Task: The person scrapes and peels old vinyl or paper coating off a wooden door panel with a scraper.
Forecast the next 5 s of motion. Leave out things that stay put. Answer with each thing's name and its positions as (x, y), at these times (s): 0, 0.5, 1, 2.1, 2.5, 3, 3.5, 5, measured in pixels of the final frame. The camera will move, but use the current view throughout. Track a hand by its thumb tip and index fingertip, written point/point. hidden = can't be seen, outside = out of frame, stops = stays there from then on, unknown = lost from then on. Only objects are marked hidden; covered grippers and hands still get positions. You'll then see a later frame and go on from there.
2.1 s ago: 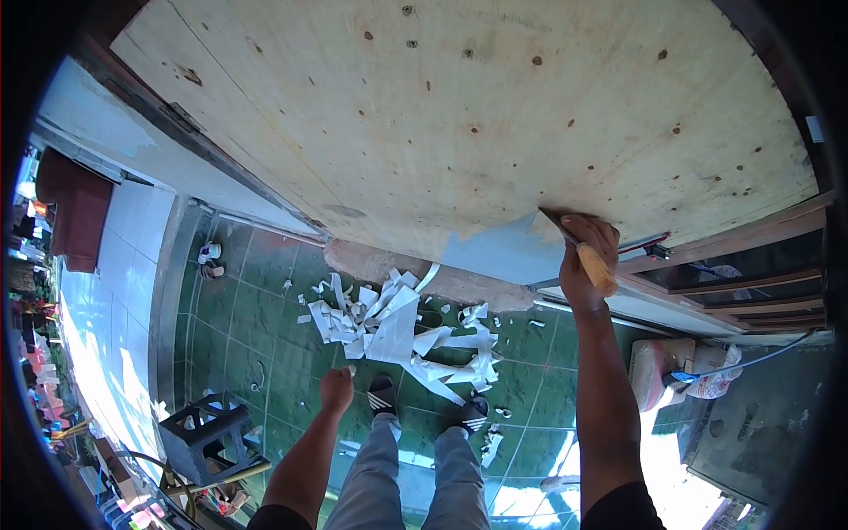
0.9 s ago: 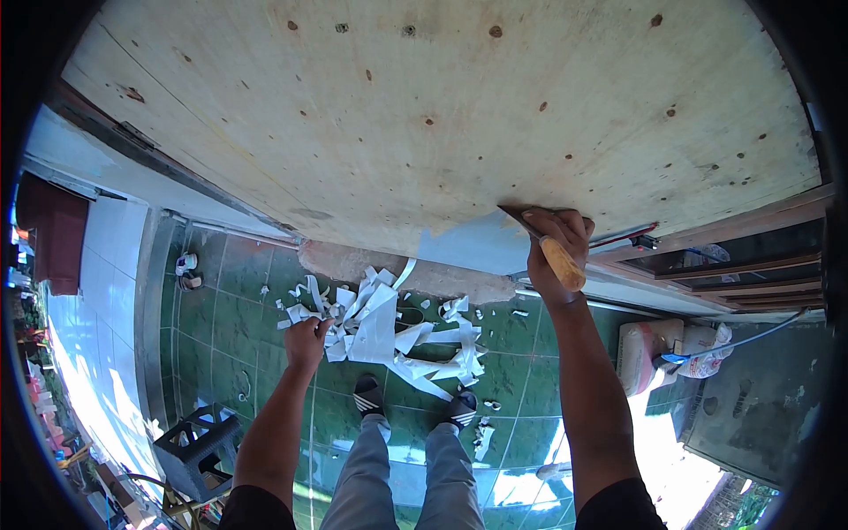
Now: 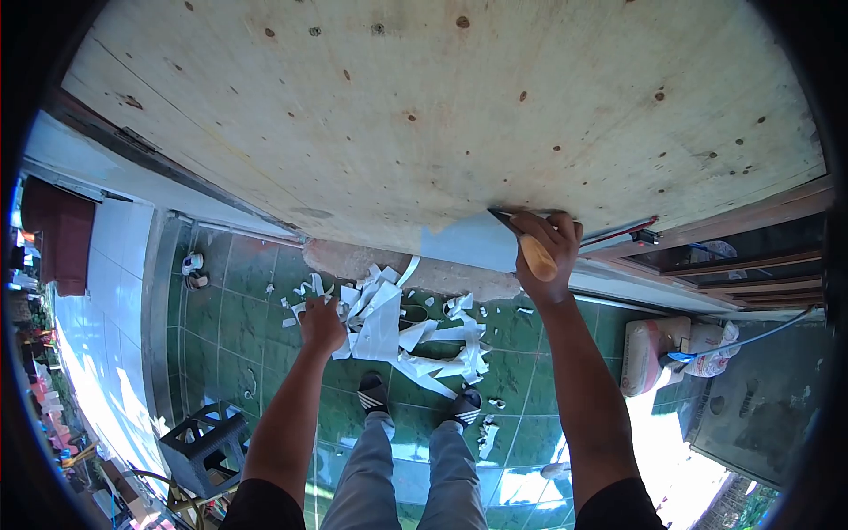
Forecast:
scraper with wooden handle: (525, 240) (538, 251) (538, 246) (532, 244) (550, 255) (493, 455) (474, 489) (471, 486)
wide strip of white vinyl coating: hidden hidden hidden hidden hidden hidden (493, 212) (467, 251)
left hand: (340, 320)/(336, 303) (457, 266)/(450, 252) (455, 273)/(450, 262) (436, 276)/(430, 264) (462, 252)/(460, 244) (498, 211)/(497, 217) (492, 218)/(493, 220) (453, 296)/(457, 305)
right hand: (524, 240)/(516, 220) (524, 237)/(527, 213) (524, 237)/(526, 215) (519, 236)/(521, 214) (535, 245)/(536, 226) (477, 455)/(479, 454) (456, 492)/(461, 487) (454, 492)/(461, 492)

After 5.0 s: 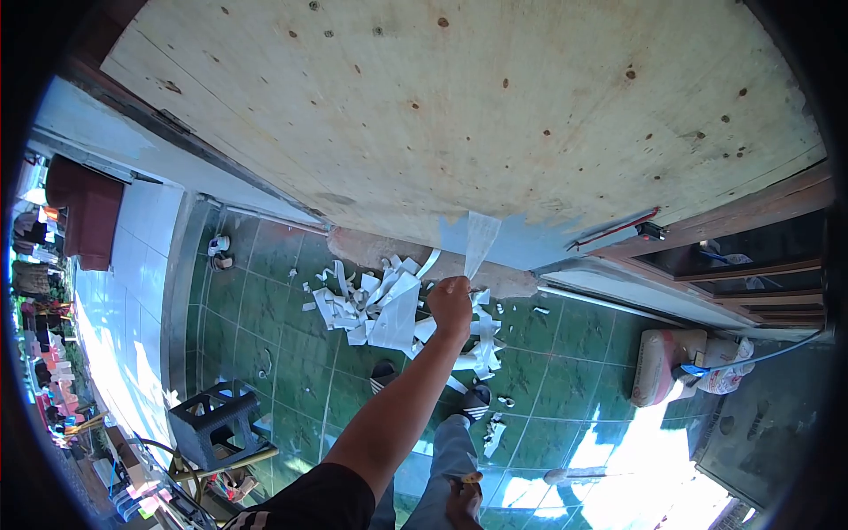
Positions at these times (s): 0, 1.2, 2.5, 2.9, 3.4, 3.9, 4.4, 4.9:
scraper with wooden handle: (468, 478) (465, 481) (463, 478) (470, 443) (453, 242) (462, 234) stops
wide strip of white vinyl coating: (480, 240) (487, 229) (415, 361) (386, 382) hidden hidden hidden hidden
left hand: (463, 283)/(467, 292) (478, 227)/(479, 233) (402, 401)/(398, 405) (372, 379)/(369, 375) (351, 337)/(348, 334) (334, 354)/(334, 349) (349, 349)/(347, 353) (348, 343)/(346, 339)
right hand: (451, 483)/(457, 484) (449, 486)/(455, 490) (448, 483)/(454, 486) (455, 437)/(457, 435) (457, 241)/(447, 223) (464, 238)/(453, 220) stops

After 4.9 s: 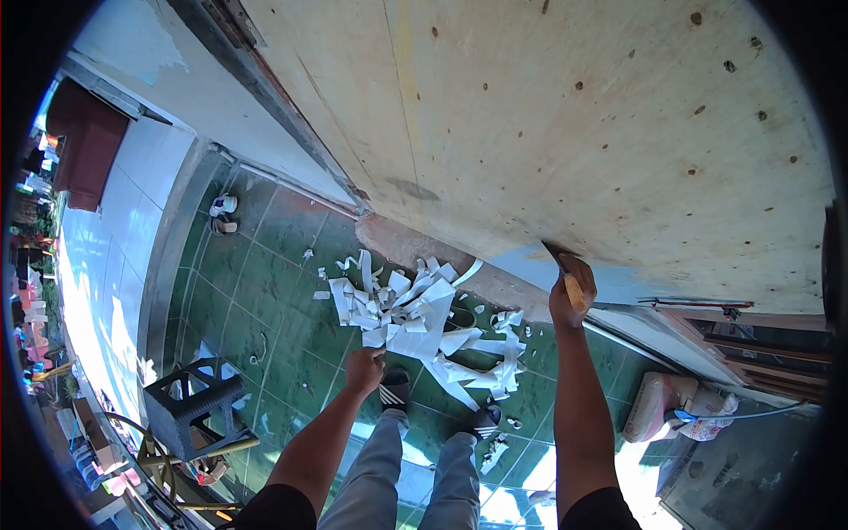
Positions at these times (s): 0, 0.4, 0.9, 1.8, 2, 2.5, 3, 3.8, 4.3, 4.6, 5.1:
scraper with wooden handle: (567, 274) (561, 273) (497, 455) (483, 512) (476, 511) (468, 510) (470, 512) (474, 515) (476, 515) (485, 509) (676, 340)
long narrow strip of white vinyl coating: hidden hidden (544, 248) (558, 250) (555, 257) (552, 282) (557, 319) (528, 343) (541, 324) stops
left hand: (386, 358)/(383, 352) (393, 352)/(391, 331) (537, 254)/(530, 247) (544, 247)/(536, 248) (538, 251)/(535, 251) (511, 290)/(511, 291) (484, 338)/(483, 340) (445, 383)/(444, 383) (423, 411)/(417, 417) (424, 436)/(404, 427) (609, 291)/(602, 275)
right hand: (564, 274)/(563, 256) (563, 279)/(561, 263) (484, 445)/(484, 444) (471, 506)/(472, 504) (466, 506)/(466, 505) (457, 507)/(455, 506) (457, 508)/(461, 506) (461, 510)/(464, 510) (463, 511)/(464, 510) (473, 503)/(472, 501) (666, 318)/(669, 311)

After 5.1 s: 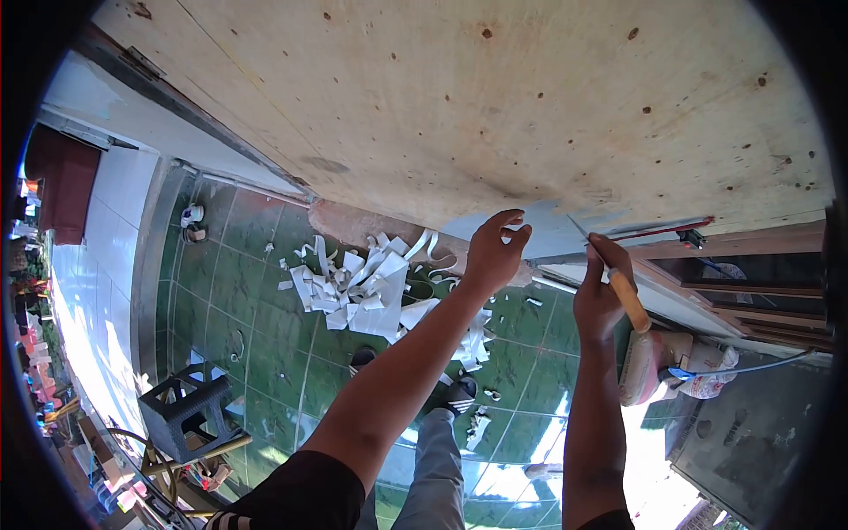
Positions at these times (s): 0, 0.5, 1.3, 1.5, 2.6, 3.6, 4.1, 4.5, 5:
scraper with wooden handle: (613, 274) (604, 246) (603, 249) (603, 245) (596, 245) (595, 262) (529, 399) (625, 313) (678, 273)
left hand: (528, 230)/(521, 215) (476, 284)/(474, 277) (469, 279)/(468, 273) (472, 270)/(472, 265) (510, 223)/(509, 216) (528, 217)/(524, 211) (532, 217)/(525, 229) (437, 340)/(427, 338) (375, 382)/(370, 385)
right hand: (595, 249)/(596, 240) (590, 225)/(586, 213) (591, 230)/(588, 214) (592, 224)/(589, 211) (587, 231)/(583, 214) (579, 246)/(580, 230) (513, 381)/(514, 376) (601, 280)/(619, 278) (653, 230)/(659, 233)

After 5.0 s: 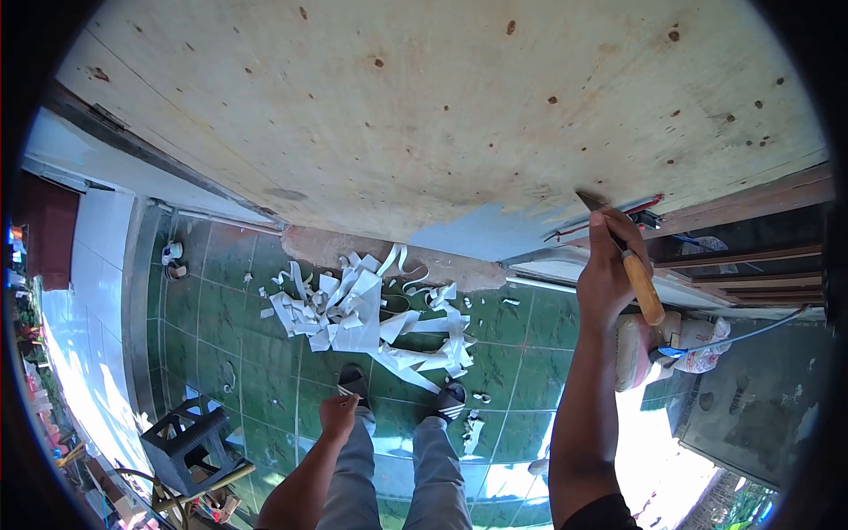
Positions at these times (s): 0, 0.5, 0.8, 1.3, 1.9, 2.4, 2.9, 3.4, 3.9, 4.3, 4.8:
scraper with wooden handle: (628, 257) (634, 249) (634, 255) (621, 254) (565, 387) (543, 432) (526, 441) (518, 447) (505, 456) (554, 383) (582, 248)
short strip of white vinyl coating: hidden hidden hidden hidden hidden (558, 216) (529, 244) (532, 230) (486, 311) hidden hidden
left hand: (357, 397)/(354, 401) (359, 399)/(355, 401) (354, 394)/(354, 401) (419, 351)/(416, 345) (577, 208)/(561, 213) (561, 228)/(557, 228) (524, 279)/(521, 277) (551, 233)/(528, 228) (504, 305)/(492, 308) (409, 382)/(401, 365) (373, 388)/(371, 389)
right hand: (595, 218)/(603, 220) (600, 217)/(608, 217) (600, 221)/(608, 223) (590, 223)/(597, 223) (544, 364)/(548, 362) (524, 417)/(527, 416) (506, 426)/(507, 427) (499, 435)/(501, 435) (484, 445)/(487, 445) (530, 360)/(539, 356) (555, 218)/(565, 220)

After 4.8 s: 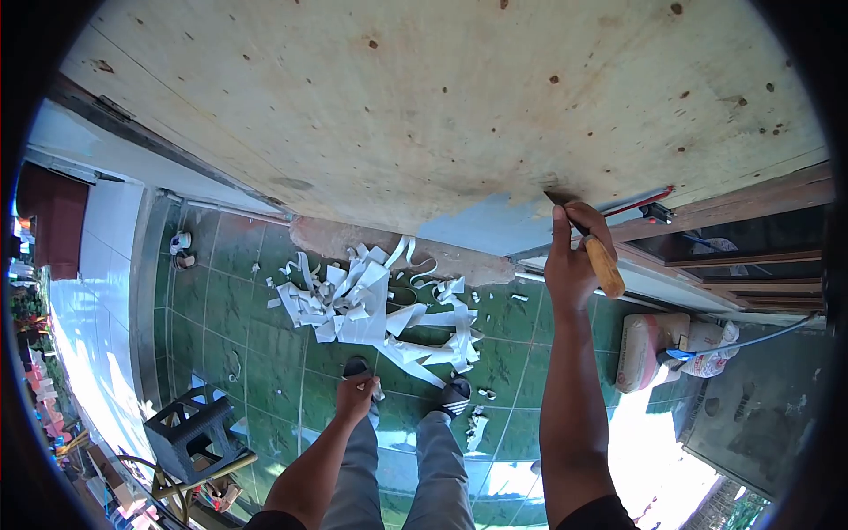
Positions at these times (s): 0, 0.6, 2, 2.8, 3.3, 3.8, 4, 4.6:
scraper with wooden handle: (590, 241) (585, 245) (610, 281) (583, 339) (582, 337) (584, 341) (592, 324) (591, 341)
left hand: (375, 380)/(373, 382) (348, 352)/(342, 358) (537, 208)/(531, 210) (532, 213)/(531, 215) (545, 199)/(540, 198) (530, 221)/(533, 223) (539, 216)/(537, 214) (546, 194)/(544, 192)
right hand: (562, 209)/(573, 211) (553, 214)/(563, 214) (582, 246)/(590, 247) (563, 312)/(569, 313) (560, 312)/(566, 312) (561, 315)/(567, 315) (569, 299)/(576, 299) (570, 316)/(574, 317)

